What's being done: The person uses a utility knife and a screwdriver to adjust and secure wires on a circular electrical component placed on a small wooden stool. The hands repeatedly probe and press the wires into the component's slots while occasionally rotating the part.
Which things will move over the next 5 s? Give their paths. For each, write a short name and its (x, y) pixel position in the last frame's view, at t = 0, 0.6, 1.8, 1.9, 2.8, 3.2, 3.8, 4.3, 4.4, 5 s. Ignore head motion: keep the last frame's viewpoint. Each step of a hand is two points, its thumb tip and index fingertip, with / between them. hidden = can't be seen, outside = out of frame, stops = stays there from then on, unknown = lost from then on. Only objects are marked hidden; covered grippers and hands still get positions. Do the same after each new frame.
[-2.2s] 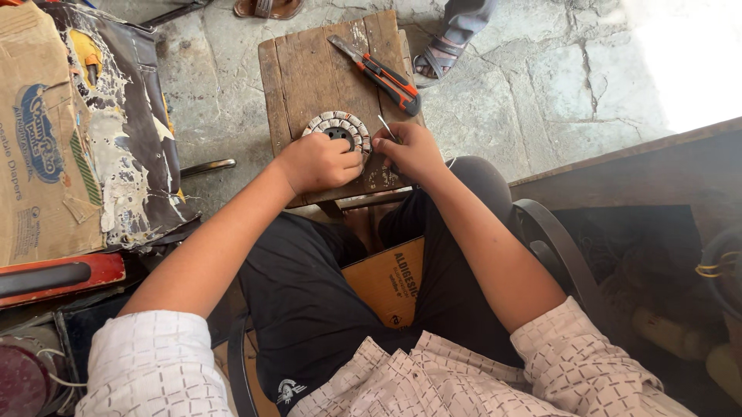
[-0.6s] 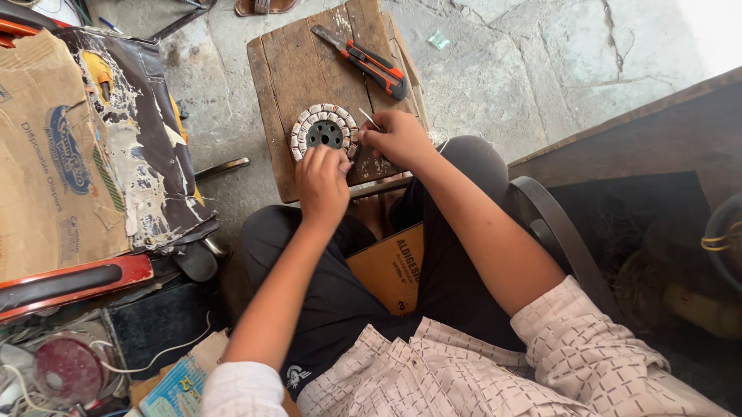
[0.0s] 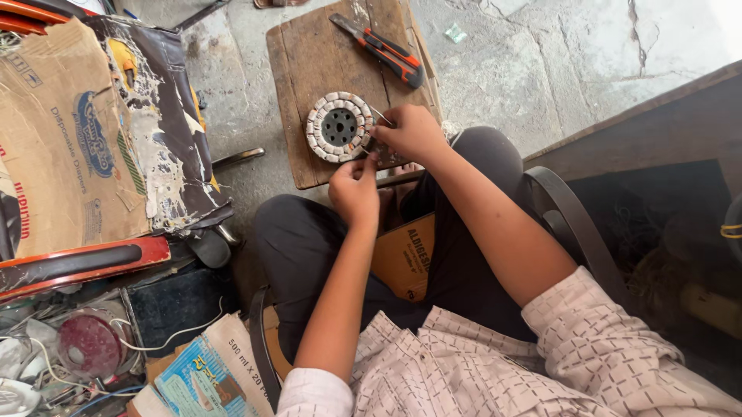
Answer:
round white wound motor stator: (340, 126) (340, 126) (330, 120) (329, 120) (326, 118) (321, 119) (318, 119) stops
yellow screwdriver with blue cap: (385, 119) (338, 126) (303, 160) (307, 158) (321, 113) (308, 122) (279, 112) stops
left hand: (372, 155)/(370, 167) (364, 156)/(373, 160) (330, 148)/(302, 151) (330, 150)/(302, 150) (343, 143)/(339, 138) (321, 132)/(320, 133) (271, 138)/(270, 139) (305, 135)/(291, 125) (301, 138)/(294, 130) (277, 128)/(281, 125)
right hand: (375, 131)/(382, 133) (368, 126)/(371, 133) (353, 152)/(364, 148) (355, 150)/(370, 147) (377, 112)/(374, 85) (369, 113)/(363, 92) (372, 98)/(368, 72) (331, 129)/(336, 90) (329, 130)/(334, 87) (320, 158)/(321, 83)

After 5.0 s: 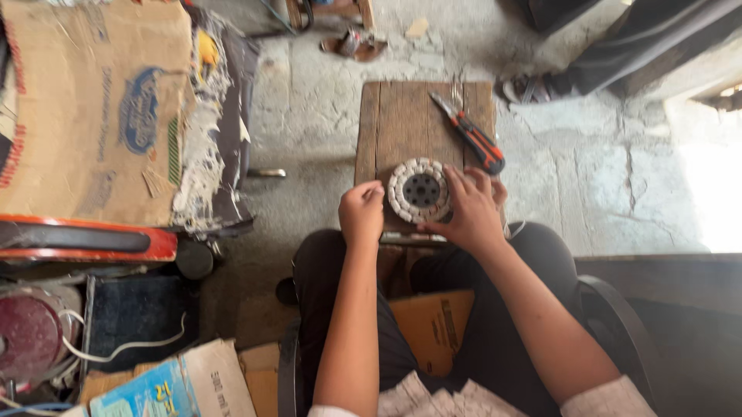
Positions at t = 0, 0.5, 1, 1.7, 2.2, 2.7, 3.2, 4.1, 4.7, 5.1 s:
left hand: (379, 187)/(379, 183) (393, 191)/(387, 190) (397, 199)/(388, 194) (445, 215)/(443, 217) (397, 195)/(383, 193) (394, 193)/(391, 196) (425, 210)/(411, 200) (443, 215)/(440, 214) (448, 216)/(451, 223) (454, 222)/(458, 230)
right hand: (417, 229)/(446, 165) (430, 235)/(453, 165) (451, 224)/(457, 176) (467, 203)/(474, 180) (455, 214)/(460, 199) (444, 224)/(446, 222) (467, 208)/(477, 201) (455, 219)/(460, 217) (458, 230)/(463, 225) (471, 182)/(494, 148)

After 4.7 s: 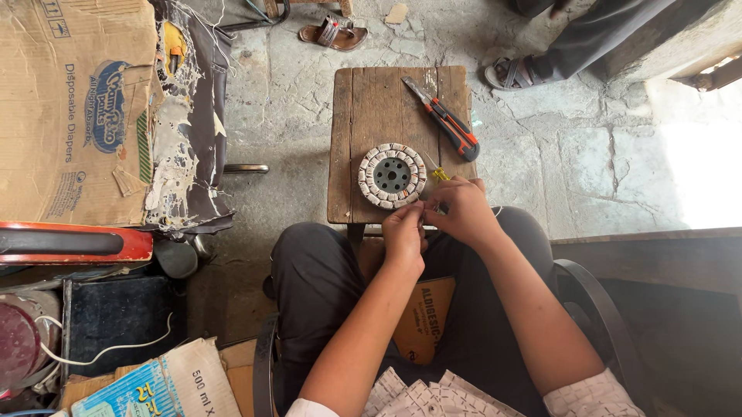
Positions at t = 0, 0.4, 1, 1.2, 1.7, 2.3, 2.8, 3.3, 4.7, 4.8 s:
left hand: (419, 203)/(422, 210) (425, 209)/(429, 216) (417, 206)/(417, 222) (416, 205)/(416, 221) (419, 208)/(422, 219) (422, 208)/(425, 216) (440, 211)/(425, 233) (393, 187)/(384, 163) (382, 193)/(358, 197) (381, 192)/(357, 196)
right hand: (428, 216)/(433, 211) (440, 167)/(461, 131) (439, 179)/(430, 173) (431, 189)/(422, 185) (452, 169)/(449, 157) (450, 151)/(467, 128) (449, 154)/(467, 128) (450, 155)/(466, 128) (440, 159)/(464, 122) (426, 175)/(451, 124)

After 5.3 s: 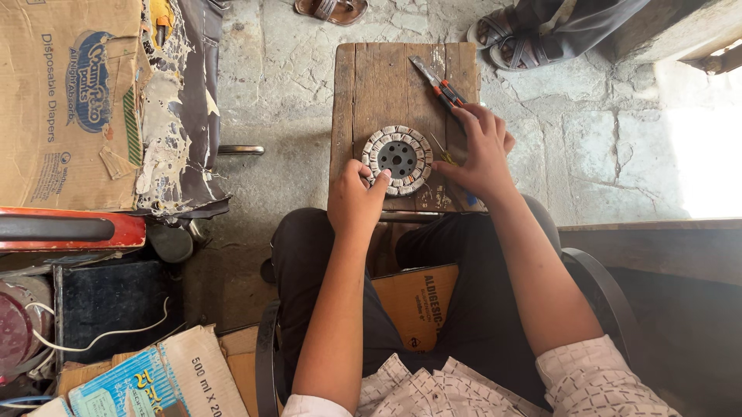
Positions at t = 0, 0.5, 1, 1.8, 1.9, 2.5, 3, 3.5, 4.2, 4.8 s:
orange and black utility knife: (449, 95) (449, 95) (455, 100) (504, 101) (493, 116) (455, 207) (454, 211) (455, 216) (455, 252) (444, 218)
left hand: (388, 175)/(368, 179) (389, 174)/(369, 178) (414, 170)/(413, 162) (426, 187)/(422, 171) (416, 193)/(416, 175) (399, 195)/(390, 178) (406, 191)/(399, 182) (404, 194)/(394, 180) (407, 191)/(395, 184) (401, 196)/(389, 187)
right hand: (436, 171)/(456, 109) (434, 171)/(456, 110) (455, 140)/(474, 107) (494, 150)/(503, 123) (480, 149)/(489, 128) (463, 231)/(450, 187) (466, 238)/(450, 196) (455, 242)/(449, 199) (449, 242)/(427, 228) (449, 237)/(440, 199)

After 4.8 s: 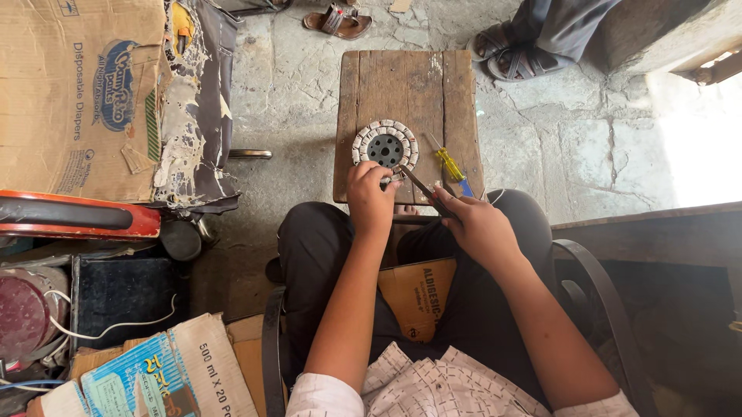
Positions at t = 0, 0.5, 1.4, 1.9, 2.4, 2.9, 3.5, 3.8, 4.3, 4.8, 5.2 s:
orange and black utility knife: (438, 202) (424, 204) (418, 204) (415, 202) (413, 207) (408, 210) (419, 217) (425, 218) (424, 214) (416, 219) (415, 198)
left hand: (399, 185)/(389, 176) (389, 180)/(383, 172) (389, 180)/(383, 173) (389, 180)/(382, 173) (387, 179)/(381, 175) (385, 179)/(381, 175) (385, 177)/(379, 172) (388, 179)/(382, 172) (390, 177)/(383, 172) (390, 178)/(382, 168) (393, 179)/(378, 162)
right hand: (444, 221)/(435, 185) (438, 225)/(430, 190) (435, 225)/(427, 191) (435, 223)/(423, 194) (438, 226)/(422, 198) (438, 233)/(420, 201) (429, 224)/(423, 197) (434, 229)/(433, 199) (430, 231)/(429, 200) (427, 224)/(419, 205) (429, 223)/(427, 188)

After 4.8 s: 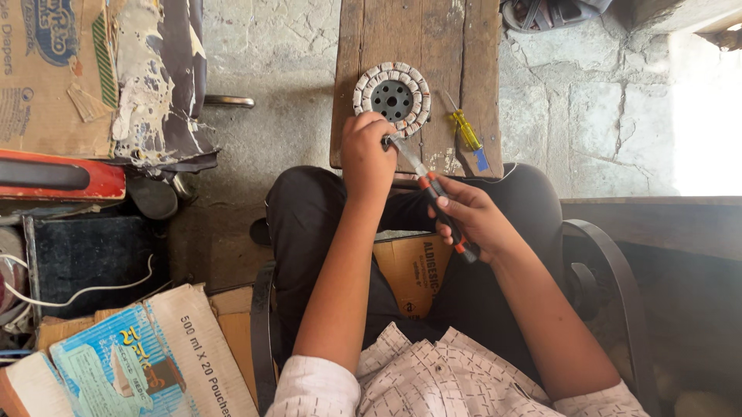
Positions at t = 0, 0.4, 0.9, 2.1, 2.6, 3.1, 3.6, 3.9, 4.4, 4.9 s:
orange and black utility knife: (437, 200) (439, 176) (427, 176) (495, 140) (483, 82) (481, 89) stops
yellow screwdriver with blue cap: (466, 131) (466, 131) (466, 131) (466, 131) (466, 131) (461, 119) (441, 152) (447, 154) (425, 150) (445, 156)
left hand: (400, 144)/(392, 132) (403, 146)/(388, 124) (398, 145)/(378, 115) (408, 140)/(408, 144) (406, 129)/(406, 130) (373, 109)/(362, 105) (375, 117)/(355, 96) stops
right hand: (440, 200)/(429, 176) (441, 198)/(442, 158) (439, 202)/(437, 163) (480, 161)/(498, 128) (471, 101)/(486, 66) (455, 127)/(468, 119) (436, 160)/(450, 152) (443, 160)/(454, 150) (421, 157)/(436, 148) (432, 150)/(440, 146)

